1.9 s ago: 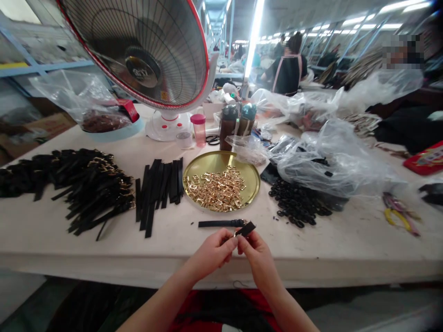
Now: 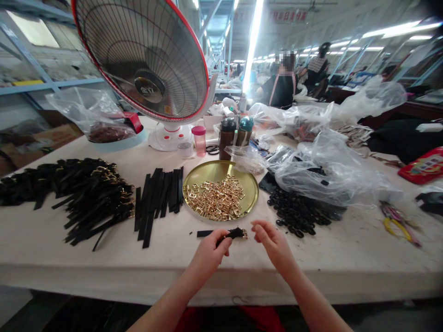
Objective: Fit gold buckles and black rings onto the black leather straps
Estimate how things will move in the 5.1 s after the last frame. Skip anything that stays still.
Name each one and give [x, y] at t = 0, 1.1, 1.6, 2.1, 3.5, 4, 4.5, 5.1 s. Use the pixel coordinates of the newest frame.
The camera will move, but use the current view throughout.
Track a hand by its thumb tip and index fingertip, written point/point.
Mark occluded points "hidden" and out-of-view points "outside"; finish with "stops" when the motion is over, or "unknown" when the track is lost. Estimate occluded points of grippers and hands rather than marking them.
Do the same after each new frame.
black leather strap: [223, 239] [223, 235] [222, 242] [220, 246] [214, 258] [217, 251] [213, 257] [220, 247]
gold buckle: [244, 235] [230, 226] [232, 236] [234, 242] [240, 243] [247, 237] [243, 241] [246, 243]
left hand: [232, 241]/[233, 242] [234, 230]/[237, 231] [233, 242]/[235, 245] [230, 247]/[234, 251] [223, 263]/[229, 247] [227, 254]/[230, 253] [228, 247]/[232, 251] [229, 250]/[230, 255]
right hand: [258, 227]/[253, 226] [254, 226]/[244, 225] [243, 234]/[244, 233] [238, 242]/[238, 238] [234, 244]/[241, 241] [234, 238]/[241, 236] [233, 241]/[236, 238] [234, 243]/[237, 242]

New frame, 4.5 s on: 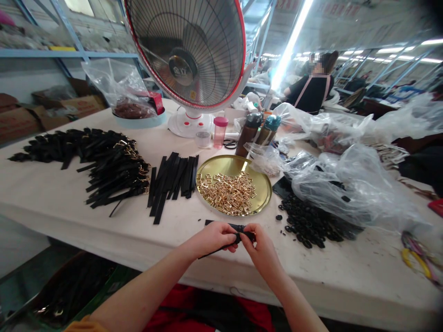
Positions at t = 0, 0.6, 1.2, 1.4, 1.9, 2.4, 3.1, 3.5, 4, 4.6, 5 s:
black leather strap: [227, 244] [234, 237] [234, 238] [235, 229] [227, 225] stops
black leather strap: hidden hidden hidden hidden [181, 174] [238, 227] [228, 248] [232, 252] [231, 261] [227, 256] [228, 263]
black ring: hidden hidden hidden hidden hidden hidden hidden [291, 214] [261, 224] [259, 229] [255, 235]
left hand: [239, 239]/[241, 243] [238, 242]/[237, 247] [237, 242]/[236, 248] [243, 233]/[238, 234] [189, 187]/[186, 183] [217, 234]/[221, 235] [240, 238]/[243, 236] [243, 246]/[249, 236] [243, 253]/[253, 242] [241, 248]/[246, 241] [239, 252]/[247, 243]
right hand: [243, 235]/[246, 232] [244, 237]/[246, 236] [247, 238]/[244, 235] [247, 227]/[244, 225] [250, 225]/[250, 218] [271, 217]/[269, 210] [293, 214]/[290, 211] [291, 216]/[290, 216] [263, 223]/[259, 221] [262, 230]/[260, 224] [259, 234]/[257, 231]

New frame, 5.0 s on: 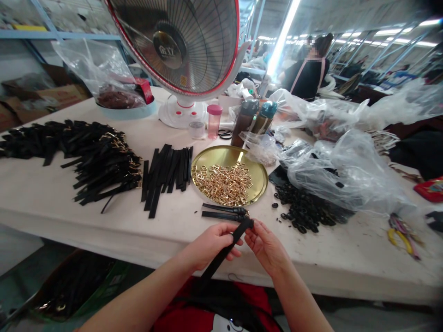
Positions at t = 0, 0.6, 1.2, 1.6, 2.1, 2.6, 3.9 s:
black leather strap: [225, 253] [209, 214] [214, 260] [224, 243] [230, 238] [234, 238] [236, 254]
black ring: [251, 224] [239, 246] [251, 230] [249, 230] [244, 230] [241, 234] [243, 255]
left hand: [236, 241]/[244, 233] [204, 205]/[200, 200] [234, 241]/[240, 240] [234, 240]/[237, 245] [236, 237]/[236, 248] [238, 239]/[238, 251] [237, 256]/[232, 266]
right hand: [255, 223]/[253, 220] [243, 241]/[238, 237] [254, 230]/[252, 224] [254, 230]/[252, 223] [247, 232]/[244, 225] [245, 235]/[244, 231] [249, 254]/[247, 253]

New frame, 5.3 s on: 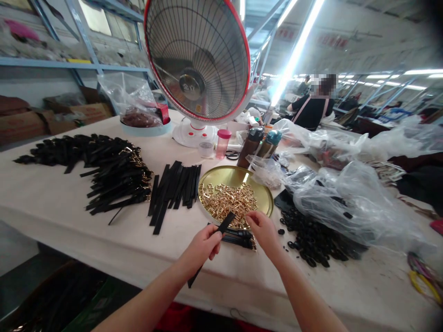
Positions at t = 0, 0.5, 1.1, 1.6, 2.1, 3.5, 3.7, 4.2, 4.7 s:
black leather strap: [211, 247] [211, 243] [223, 238] [224, 236] [221, 246] [228, 253] [227, 254] [225, 254] [218, 250]
gold buckle: hidden [244, 214] [235, 239] [235, 239] [235, 240] [245, 241] [241, 246] [244, 242] [233, 249]
left hand: [222, 233]/[223, 238] [225, 230]/[223, 234] [232, 238]/[229, 242] [233, 237]/[231, 242] [232, 237]/[229, 244] [228, 257]/[230, 264] [226, 258]/[226, 266] [224, 260]/[223, 268] [232, 250]/[229, 257]
right hand: [246, 218]/[244, 219] [244, 213]/[245, 215] [240, 235]/[236, 240] [239, 240]/[237, 245] [239, 241]/[237, 247] [248, 238]/[247, 238] [246, 242]/[243, 242] [250, 240]/[249, 238] [237, 251]/[234, 245]

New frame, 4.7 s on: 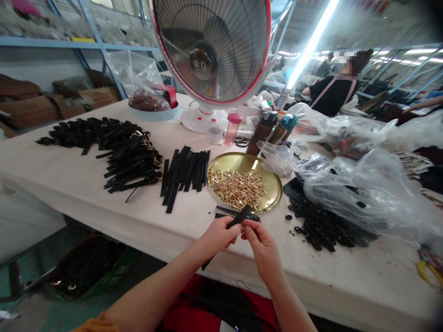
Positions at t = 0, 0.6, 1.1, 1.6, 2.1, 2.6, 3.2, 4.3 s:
black leather strap: [228, 228] [227, 230] [227, 228] [229, 229] [229, 229] [231, 229] [234, 225] [235, 238]
gold buckle: [242, 228] [243, 223] [241, 224] [245, 226] [246, 225] [247, 227] [252, 224] [243, 236]
left hand: [241, 228]/[238, 234] [240, 223]/[237, 230] [239, 224]/[236, 230] [241, 225]/[239, 231] [242, 223]/[240, 229] [241, 227]/[241, 231] [239, 226]/[238, 237] [242, 241]/[241, 245]
right hand: [247, 229]/[243, 225] [245, 231]/[245, 231] [245, 234]/[240, 234] [248, 240]/[241, 232] [249, 234]/[248, 224] [246, 234]/[246, 221] [255, 226]/[255, 224] [248, 232]/[246, 234]

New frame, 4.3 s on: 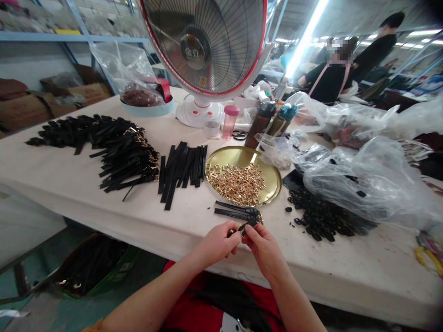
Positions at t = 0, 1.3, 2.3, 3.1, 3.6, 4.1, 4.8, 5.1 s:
black leather strap: [234, 232] [249, 229] [244, 214] [248, 217] [246, 222] [245, 226] [236, 237] [236, 240]
black ring: hidden hidden [255, 212] [254, 215] hidden hidden [251, 240] [250, 241]
gold buckle: [242, 231] [245, 226] [248, 209] hidden hidden [246, 228] [249, 229] [251, 230]
left hand: [241, 235]/[240, 240] [253, 233]/[252, 222] [251, 215]/[249, 219] [254, 219]/[250, 225] unknown
right hand: [247, 227]/[244, 228] [269, 226]/[258, 232] [270, 212]/[266, 208] [262, 217]/[259, 215] unknown

